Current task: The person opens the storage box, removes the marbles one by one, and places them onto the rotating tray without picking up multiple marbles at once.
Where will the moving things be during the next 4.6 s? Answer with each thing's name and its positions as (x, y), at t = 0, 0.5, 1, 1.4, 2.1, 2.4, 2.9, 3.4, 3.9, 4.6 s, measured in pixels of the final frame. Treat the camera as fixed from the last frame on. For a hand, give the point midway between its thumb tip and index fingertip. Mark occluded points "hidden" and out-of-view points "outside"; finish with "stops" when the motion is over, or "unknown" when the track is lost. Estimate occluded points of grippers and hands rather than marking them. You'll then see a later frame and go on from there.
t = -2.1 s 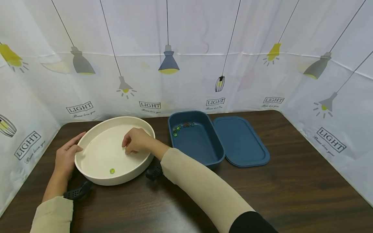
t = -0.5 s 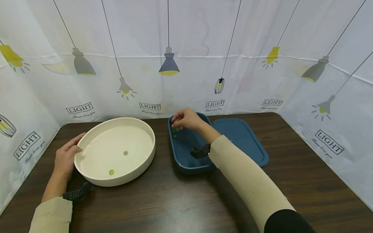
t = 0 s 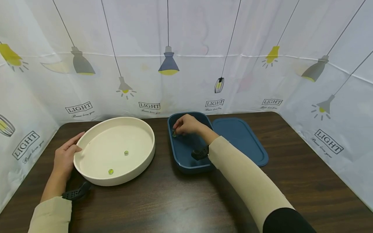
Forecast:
green glass marble: (174, 135) (174, 136) (174, 135) (174, 133) (160, 126) (140, 131) (124, 137) (122, 145) (124, 145) (122, 156)
right hand: (180, 131) (180, 134) (180, 135) (179, 132) (165, 127) (147, 132) (131, 138) (128, 145) (129, 145) (127, 138)

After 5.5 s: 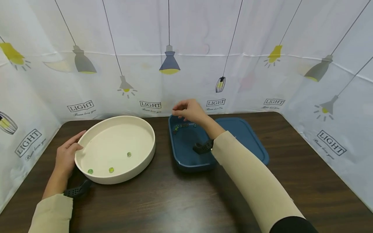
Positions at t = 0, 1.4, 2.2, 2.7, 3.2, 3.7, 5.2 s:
pale green glass marble: hidden (176, 127) (174, 119) (164, 117) (141, 115) (128, 133) (125, 140)
right hand: (177, 112) (182, 127) (179, 119) (169, 117) (147, 117) (134, 132) (131, 139)

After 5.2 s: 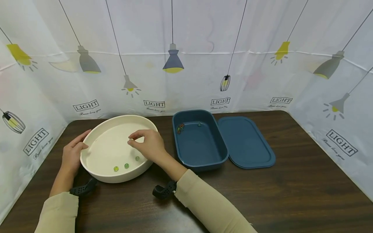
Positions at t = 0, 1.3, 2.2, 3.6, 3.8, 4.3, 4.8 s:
pale green glass marble: (129, 140) (129, 140) (130, 139) (123, 168) stops
right hand: (135, 139) (136, 139) (136, 138) (153, 119) (167, 109) (179, 115) (185, 123)

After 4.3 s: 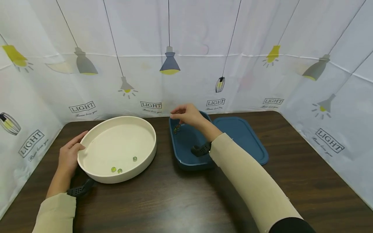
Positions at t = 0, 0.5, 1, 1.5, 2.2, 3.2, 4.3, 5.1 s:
clear glass marble: hidden hidden (177, 128) (176, 130) (170, 116) (137, 132) (139, 137) (137, 159)
right hand: (176, 115) (182, 124) (183, 127) (183, 129) (174, 117) (143, 132) (143, 138) (143, 137)

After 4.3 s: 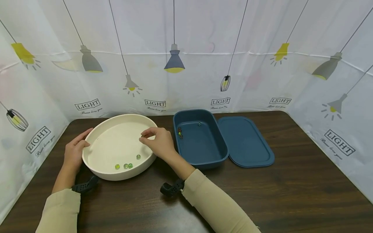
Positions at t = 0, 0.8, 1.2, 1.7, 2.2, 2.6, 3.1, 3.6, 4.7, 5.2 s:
clear glass marble: (142, 136) (127, 168) stops
reddish-brown glass marble: (180, 131) (180, 131) (180, 131) hidden hidden hidden (180, 133) (179, 127) (138, 126) (138, 131)
right hand: (147, 136) (147, 136) (146, 131) (171, 110) (181, 120) (183, 131) (185, 135) (184, 128) (145, 126) (144, 131)

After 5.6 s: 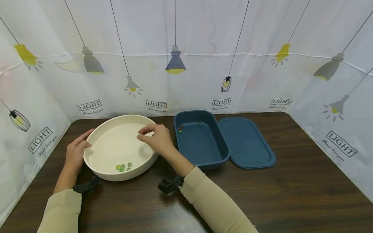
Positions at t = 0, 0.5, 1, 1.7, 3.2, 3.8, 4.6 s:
reddish-brown glass marble: (138, 135) (139, 136) (136, 163) stops
amber glass marble: (180, 131) (180, 131) (180, 131) (180, 131) (179, 121) (157, 119) (146, 142)
right hand: (144, 134) (144, 136) (145, 131) (180, 113) (183, 123) (162, 121) (151, 141)

